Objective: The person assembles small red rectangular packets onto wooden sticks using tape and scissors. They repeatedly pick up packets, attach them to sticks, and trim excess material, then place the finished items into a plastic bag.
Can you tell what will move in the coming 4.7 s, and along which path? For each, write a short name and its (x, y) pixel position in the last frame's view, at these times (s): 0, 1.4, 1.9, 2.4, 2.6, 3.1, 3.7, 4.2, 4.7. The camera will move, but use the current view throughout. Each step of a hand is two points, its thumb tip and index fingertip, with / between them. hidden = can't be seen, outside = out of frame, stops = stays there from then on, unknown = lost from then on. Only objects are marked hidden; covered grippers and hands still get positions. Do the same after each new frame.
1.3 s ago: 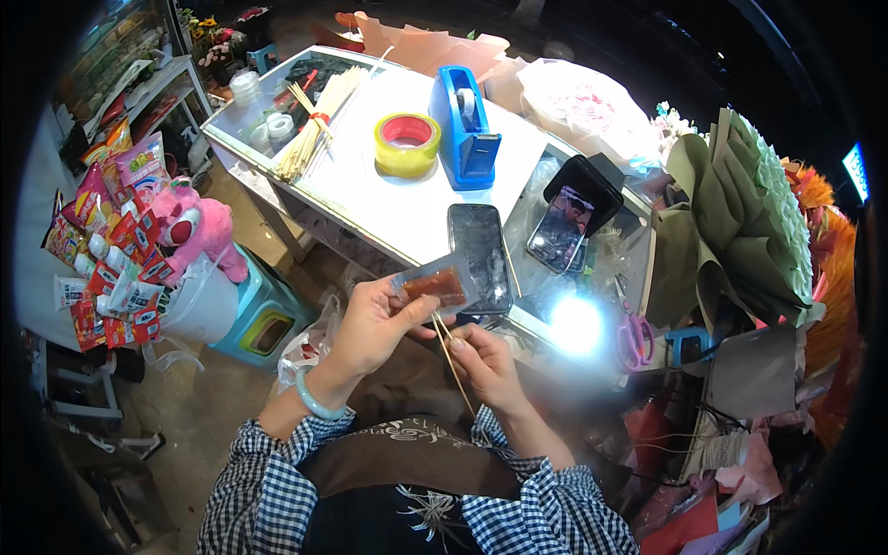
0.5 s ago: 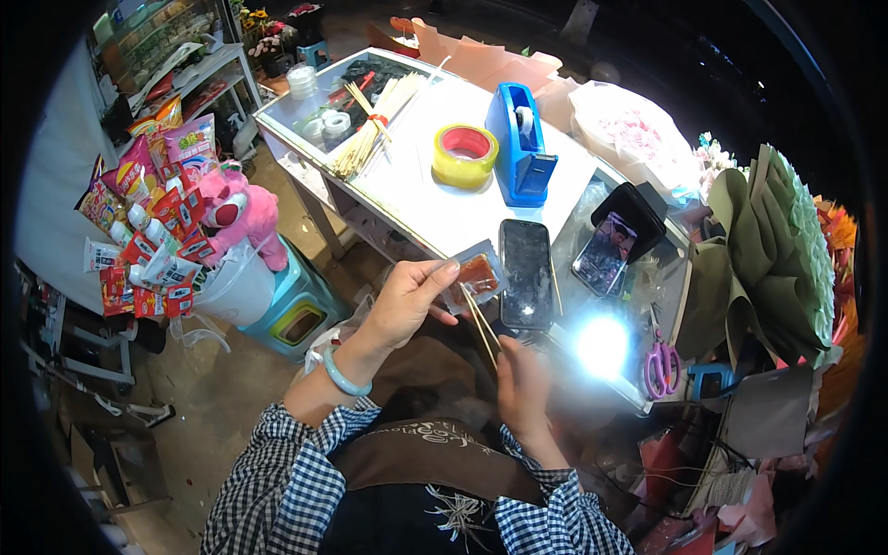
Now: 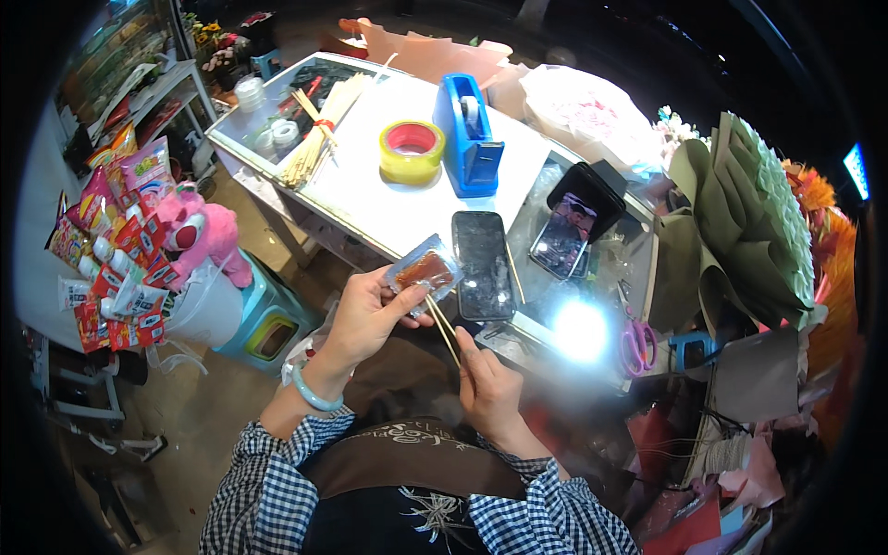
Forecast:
small red snack packet: (423, 271) (362, 206) (284, 199) (307, 220) (320, 219) (340, 219) (353, 208) (352, 221) (340, 226)
pair of wooden skewers: (450, 343) (382, 298) (313, 297) (327, 309) (336, 318) (343, 305) (359, 306) (369, 305) (359, 305)
left hand: (423, 288)/(430, 277) (357, 257)/(377, 250) (276, 248)/(294, 239) (296, 259)/(308, 246) (309, 255)/(319, 246) (331, 248)/(340, 228) (349, 246)/(354, 222) (345, 253)/(349, 232) (334, 251)/(342, 242)
right hand: (468, 361)/(460, 331) (403, 338)/(384, 343) (467, 216)/(479, 193) (482, 137)/(485, 146) (483, 131)/(477, 136) (498, 172)/(497, 177) (389, 270)/(382, 269) (362, 254)/(364, 253) (356, 265)/(347, 257)

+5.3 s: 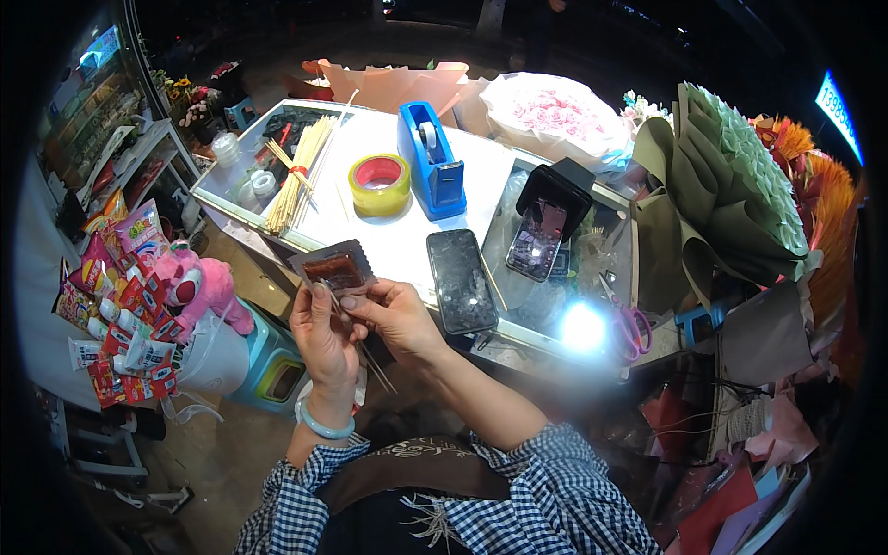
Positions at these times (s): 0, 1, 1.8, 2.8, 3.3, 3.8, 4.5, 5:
small red snack packet: (333, 269) (335, 286) (337, 277) (338, 282) (306, 284) (310, 282) (338, 269) (354, 278)
pair of wooden skewers: (361, 343) (357, 351) (364, 352) (367, 356) (348, 350) (361, 354) (388, 345) (396, 349)
left hand: (314, 287)/(328, 279) (315, 309)/(328, 271) (337, 293)/(351, 285) (345, 296)/(352, 286) (314, 295)/(320, 283) (319, 291)/(320, 280) (332, 282)/(343, 265) (348, 289)/(356, 277)
right hand: (347, 302)/(339, 298) (347, 312)/(343, 293) (354, 304)/(357, 295) (369, 275)/(377, 270) (435, 155)/(445, 160) (454, 180)/(454, 185) (416, 274)/(407, 276) (373, 294)/(374, 300)

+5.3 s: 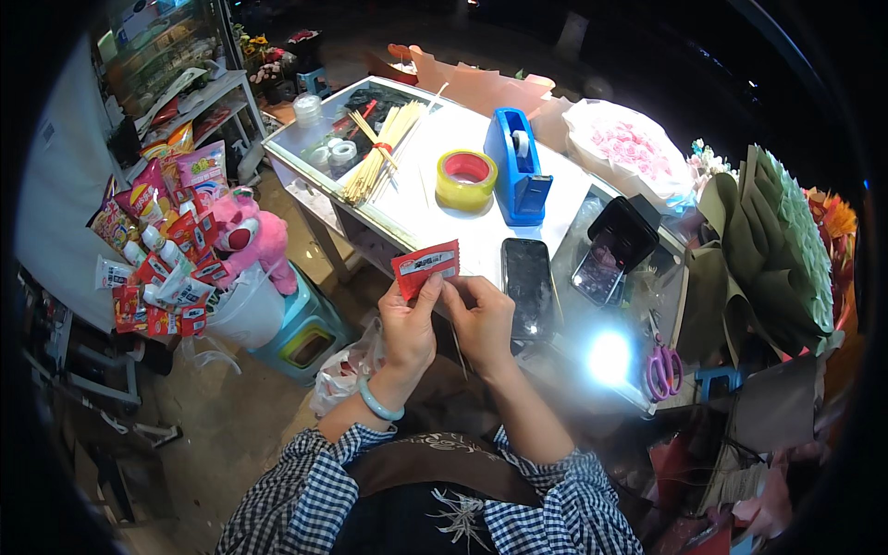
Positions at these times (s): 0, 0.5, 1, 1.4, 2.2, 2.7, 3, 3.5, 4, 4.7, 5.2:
small red snack packet: (426, 266) (424, 267) (443, 278) (442, 279) (443, 272) (446, 272) (485, 254) (487, 255) (467, 266) (413, 251) (433, 243)
pair of wooden skewers: (457, 340) (453, 358) (456, 364) (449, 362) (473, 356) (471, 357) (480, 357) (482, 357) (471, 364) (449, 312) (458, 310)
left hand: (433, 277)/(434, 266) (416, 269)/(431, 258) (435, 281)/(449, 259) (435, 280)/(442, 254) (439, 279)/(449, 276) (445, 280)/(456, 274) (435, 277)/(454, 264) (428, 271)/(440, 259) (436, 268)/(437, 268) (404, 248)/(431, 237) (437, 262)/(449, 255)
right hand: (448, 284)/(452, 282) (452, 299)/(444, 294) (452, 294)/(451, 280) (447, 313)/(434, 295) (448, 310)/(439, 289) (456, 300)/(446, 291) (492, 276)/(477, 284) (494, 277)/(476, 287) (474, 289)/(460, 295) (449, 313)/(433, 318) (456, 311)/(440, 319)

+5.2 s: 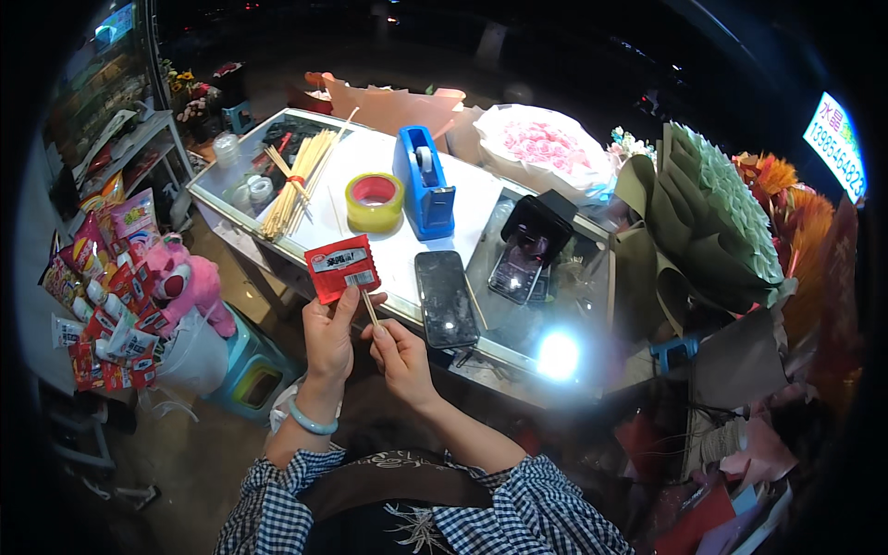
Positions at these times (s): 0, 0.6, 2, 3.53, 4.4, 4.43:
small red snack packet: (343, 268) (377, 283) (314, 276) (306, 320) (331, 340) (332, 340)
pair of wooden skewers: (377, 329) (408, 342) (409, 350) (383, 376) (372, 381) (373, 381)
purple-handled scissors: hidden hidden (450, 432) (412, 412) (413, 405) (414, 404)
left hand: (348, 286)/(360, 277) (404, 335)/(413, 333) (368, 310)/(373, 308) (348, 345)/(353, 346) (361, 370)/(367, 370) (363, 371)/(369, 371)
right hand: (377, 330)/(363, 340) (409, 342)/(392, 351) (440, 448)/(441, 416) (393, 417)/(389, 411) (396, 416)/(400, 391) (397, 416)/(400, 392)

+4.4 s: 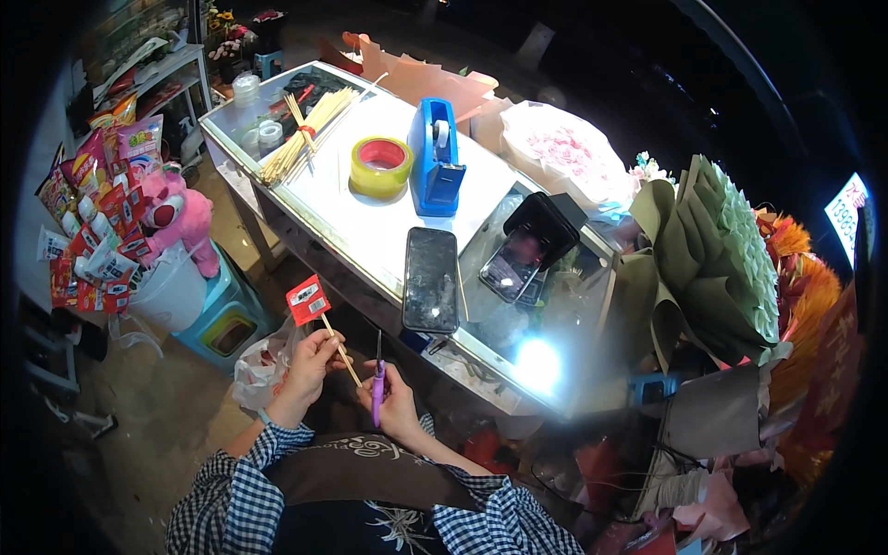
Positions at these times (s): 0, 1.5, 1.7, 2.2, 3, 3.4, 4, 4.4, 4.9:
small red snack packet: (308, 300) (175, 205) (199, 230) (127, 292) (123, 273) (151, 291) (245, 307) (263, 312) (265, 311)
pair of wooden skewers: (341, 350) hidden hidden hidden hidden (199, 287) (293, 330) (299, 344) (303, 345)
purple-handled scissors: (377, 383) (383, 376) (388, 374) (388, 377) (388, 379) (343, 382) (328, 373) (334, 388) (335, 387)
left hand: (333, 337)/(340, 339) (170, 226)/(170, 217) (181, 251)/(181, 239) (135, 279)/(132, 273) (135, 272)/(134, 269) (184, 286)/(186, 280) (278, 319)/(285, 323) (287, 329)/(292, 335) (290, 330)/(296, 337)
right hand: (359, 391)/(367, 367) (369, 393)/(375, 371) (373, 393)/(379, 371) (375, 396)/(380, 375) (375, 397)/(381, 376) (328, 398)/(325, 371) (309, 368)/(308, 373) (318, 389)/(318, 393) (315, 381)/(321, 390)

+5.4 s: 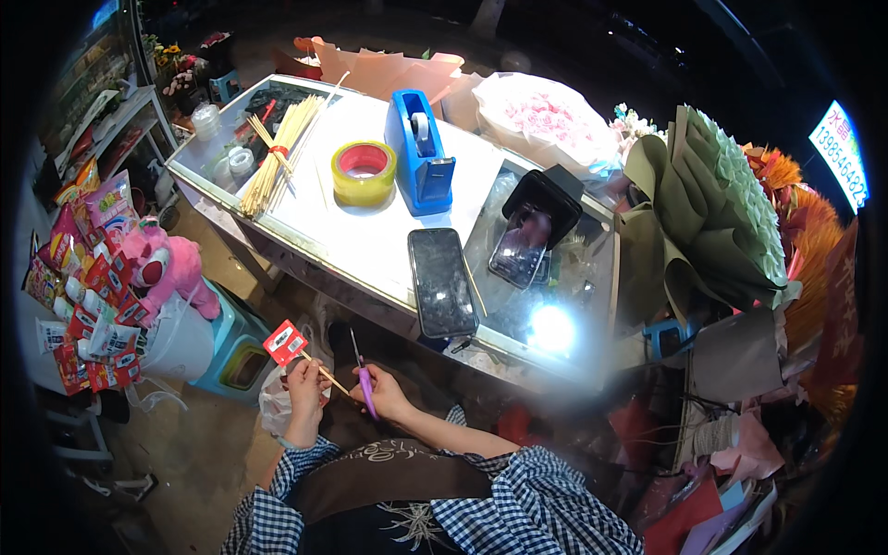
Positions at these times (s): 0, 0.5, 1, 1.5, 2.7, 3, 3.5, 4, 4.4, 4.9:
small red snack packet: (284, 343) (296, 340) (291, 344) (237, 342) (131, 351) (130, 362) (134, 353) (132, 336) (133, 336) (141, 335)
pair of wooden skewers: (325, 372) (332, 370) (328, 375) (282, 359) (152, 343) (151, 345) hidden hidden hidden hidden
purple-handled scissors: (365, 380) (364, 377) (360, 379) (381, 378) (391, 385) stops
left hand: (312, 361)/(319, 364) (324, 362)/(332, 365) (310, 359)/(320, 365) (268, 354)/(272, 353) (142, 340)/(141, 336) (142, 346)/(142, 340) (140, 340)/(139, 334) (140, 334)/(139, 331) (145, 333)/(143, 329) (153, 339)/(150, 336)
right hand: (351, 392)/(354, 373) (352, 394)/(350, 374) (347, 396)/(345, 376) (362, 392)/(363, 371) (368, 391)/(368, 374) stops

